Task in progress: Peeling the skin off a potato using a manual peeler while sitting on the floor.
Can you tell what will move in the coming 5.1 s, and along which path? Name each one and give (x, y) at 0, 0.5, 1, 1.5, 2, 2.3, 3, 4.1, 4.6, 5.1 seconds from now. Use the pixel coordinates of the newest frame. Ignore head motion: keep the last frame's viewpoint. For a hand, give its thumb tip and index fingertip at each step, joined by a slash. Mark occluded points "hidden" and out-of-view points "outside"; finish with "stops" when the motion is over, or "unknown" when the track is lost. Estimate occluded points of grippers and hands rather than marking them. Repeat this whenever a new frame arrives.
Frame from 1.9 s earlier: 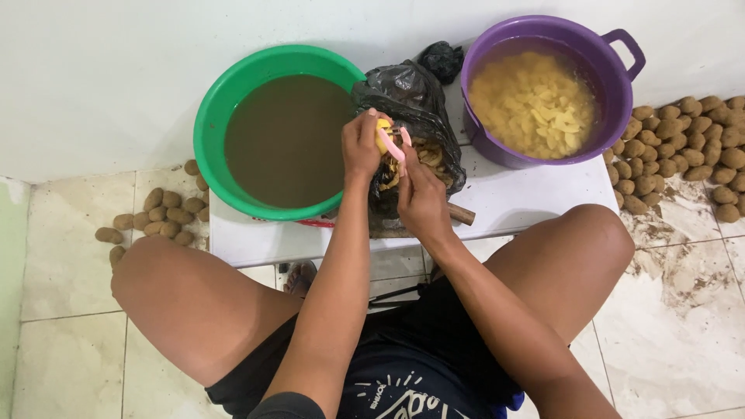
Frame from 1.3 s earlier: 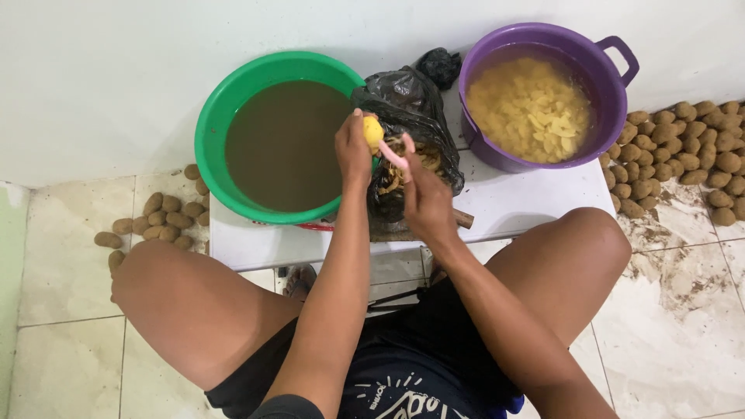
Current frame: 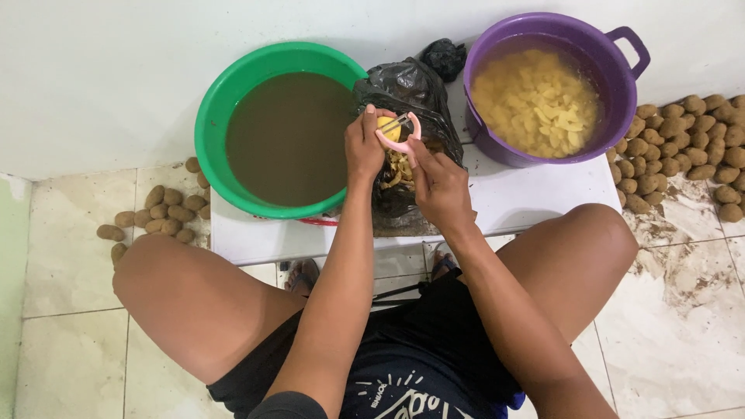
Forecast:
yellow peeled potato: (388, 129) (385, 128) (383, 127) (390, 134) (386, 128) (377, 122) (376, 114) (379, 115) (373, 117) (382, 120)
pink Y-shaped peeler: (406, 143) (405, 147) (401, 149) (410, 145) (408, 146) (411, 151) (429, 144) (414, 143) (420, 147) (434, 144)
left hand: (366, 107)/(394, 117) (361, 108)/(389, 115) (357, 108)/(384, 113) (379, 108)/(397, 117) (370, 106)/(391, 116) (355, 105)/(378, 107) (365, 106)/(373, 98) (367, 104)/(373, 98) (363, 107)/(372, 105) (374, 108)/(384, 101)
right hand: (417, 159)/(411, 135) (414, 163)/(409, 138) (411, 164)/(407, 139) (423, 162)/(417, 138) (418, 163)/(413, 138) (421, 165)/(416, 143) (427, 165)/(443, 134) (420, 160)/(421, 135) (426, 160)/(423, 138) (443, 165)/(444, 134)

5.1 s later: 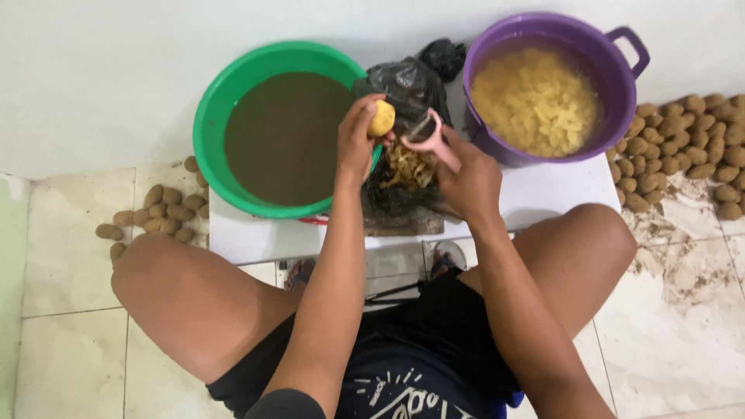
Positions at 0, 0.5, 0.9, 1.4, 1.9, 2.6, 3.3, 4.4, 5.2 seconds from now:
yellow peeled potato: (380, 118) (390, 131) (395, 136) (391, 137) (381, 135) (375, 131) (383, 126) stops
pink Y-shaped peeler: (432, 141) (416, 145) (416, 146) (412, 151) (410, 154) (405, 151) (416, 143) stops
left hand: (372, 105)/(381, 98) (384, 106)/(398, 111) (379, 112)/(404, 119) (380, 110)/(399, 124) (370, 108)/(390, 123) (367, 107)/(381, 119) (380, 111)/(395, 113) (377, 107)/(393, 114) (373, 104)/(388, 110)
right hand: (441, 162)/(442, 131) (423, 160)/(420, 135) (427, 160)/(421, 139) (424, 164)/(414, 144) (421, 167)/(410, 145) (416, 165)/(406, 142) (423, 157)/(420, 134) (426, 155)/(417, 130) (419, 154)/(417, 128)

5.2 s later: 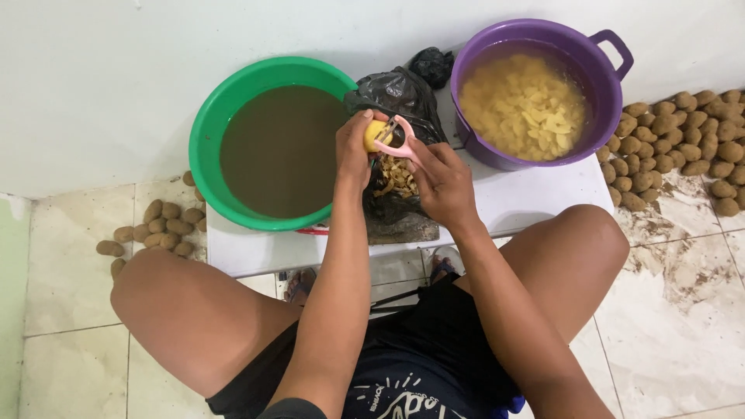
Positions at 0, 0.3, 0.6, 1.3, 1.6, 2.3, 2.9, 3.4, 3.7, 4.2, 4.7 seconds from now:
yellow peeled potato: (377, 135) (372, 134) (359, 128) (384, 139) (359, 129) (376, 149) (370, 142) (377, 144) (376, 143) (384, 144) (385, 147)
pink Y-shaped peeler: (405, 148) (399, 153) (398, 159) (410, 150) (416, 154) (419, 161) (422, 161) (418, 161) (424, 159) (430, 145) (411, 155)
left hand: (367, 114)/(382, 120) (359, 113)/(374, 121) (342, 113)/(356, 111) (370, 121)/(387, 123) (341, 108)/(360, 112) (391, 151)/(378, 129) (388, 144)/(374, 123) (392, 149)/(382, 125) (394, 147)/(381, 125) (397, 155)/(386, 125) (399, 162)/(391, 129)
right hand: (413, 163)/(410, 137) (409, 168)/(401, 142) (408, 173)/(402, 148) (417, 165)/(414, 138) (423, 167)/(419, 143) (431, 172)/(426, 147) (434, 179)/(428, 155) (431, 176)/(424, 153) (437, 175)/(432, 153) (441, 158)/(436, 136) (422, 170)/(413, 148)

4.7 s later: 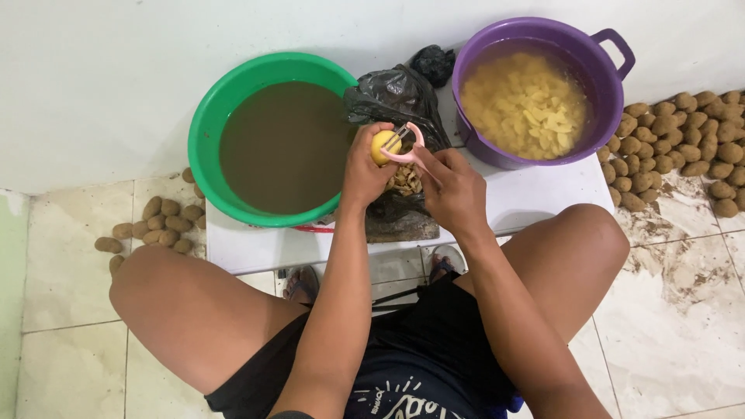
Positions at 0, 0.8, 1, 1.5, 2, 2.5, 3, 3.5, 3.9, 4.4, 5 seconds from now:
yellow peeled potato: (385, 145) (377, 146) (378, 149) (378, 152) (381, 153) (384, 151) (380, 151) (367, 147) (366, 149) (363, 148) (332, 131)
pink Y-shaped peeler: (412, 154) (416, 157) (419, 157) (415, 160) (424, 158) (405, 159) (403, 160) (399, 160) (396, 161) (395, 160) (415, 159)
left hand: (399, 160)/(392, 127) (394, 164)/(388, 129) (378, 164)/(385, 125) (368, 142)/(392, 136) (370, 137)/(384, 136) (359, 132)/(387, 140) (359, 132)/(386, 141) (350, 128)/(374, 132) (352, 126)/(371, 132) (353, 126)/(366, 140) (307, 110)/(334, 114)
right hand: (423, 169)/(415, 146) (427, 171)/(424, 144) (433, 171)/(425, 148) (426, 174)/(418, 155) (435, 170)/(428, 152) (419, 171)/(411, 152) (419, 171)/(409, 150) (411, 173)/(403, 153) (409, 170)/(398, 154) (405, 168)/(399, 155) (432, 169)/(422, 155)

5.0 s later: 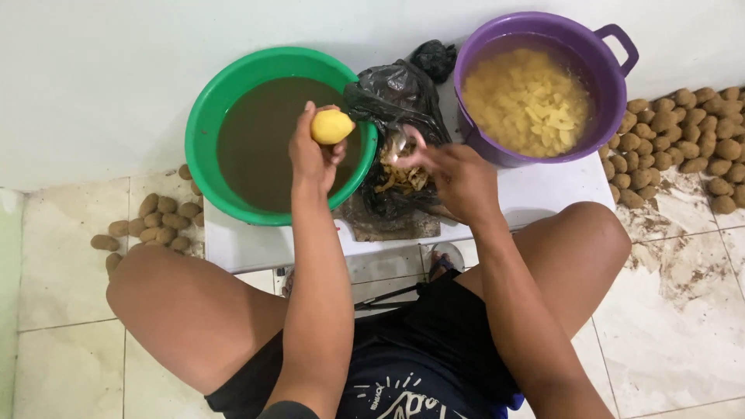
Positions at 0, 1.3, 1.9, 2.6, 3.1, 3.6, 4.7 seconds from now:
yellow peeled potato: (332, 126) (389, 134) (393, 141) (373, 140) (374, 146) (360, 130) (394, 151)
pink Y-shaped peeler: (416, 154) (438, 135) (440, 133) (411, 152) (424, 148) (401, 185) (420, 179)
left hand: (307, 104)/(334, 108) (401, 145)/(385, 115) (404, 151)/(390, 120) (371, 158)/(370, 118) (373, 167)/(373, 127) (365, 138)/(354, 112) (400, 169)/(389, 136)
right hand: (432, 165)/(422, 151) (446, 152)/(448, 129) (448, 151)/(450, 126) (419, 166)/(418, 142) (434, 163)/(432, 141) (416, 197)/(406, 179) (419, 158)/(411, 144)

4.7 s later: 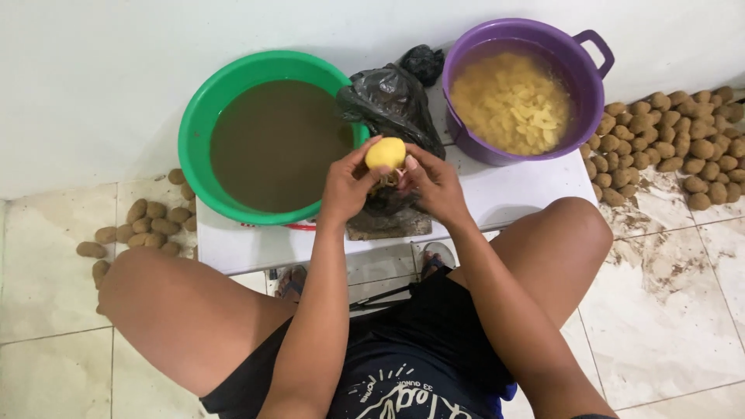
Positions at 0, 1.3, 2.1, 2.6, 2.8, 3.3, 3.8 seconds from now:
yellow peeled potato: (385, 154) (404, 157) (405, 158) (421, 147) (419, 147) (416, 148) (487, 90)
left hand: (391, 171)/(380, 139) (384, 146)/(384, 143) (394, 150)/(383, 152) (377, 146)/(374, 143) (400, 147)/(391, 143) (392, 146)/(391, 146) (391, 175)/(394, 187)
right hand: (410, 160)/(402, 146) (397, 177)/(408, 141) (399, 176)/(407, 146) (410, 165)/(431, 132) (413, 166)/(433, 133) (413, 166)/(431, 133) (508, 78)/(492, 68)

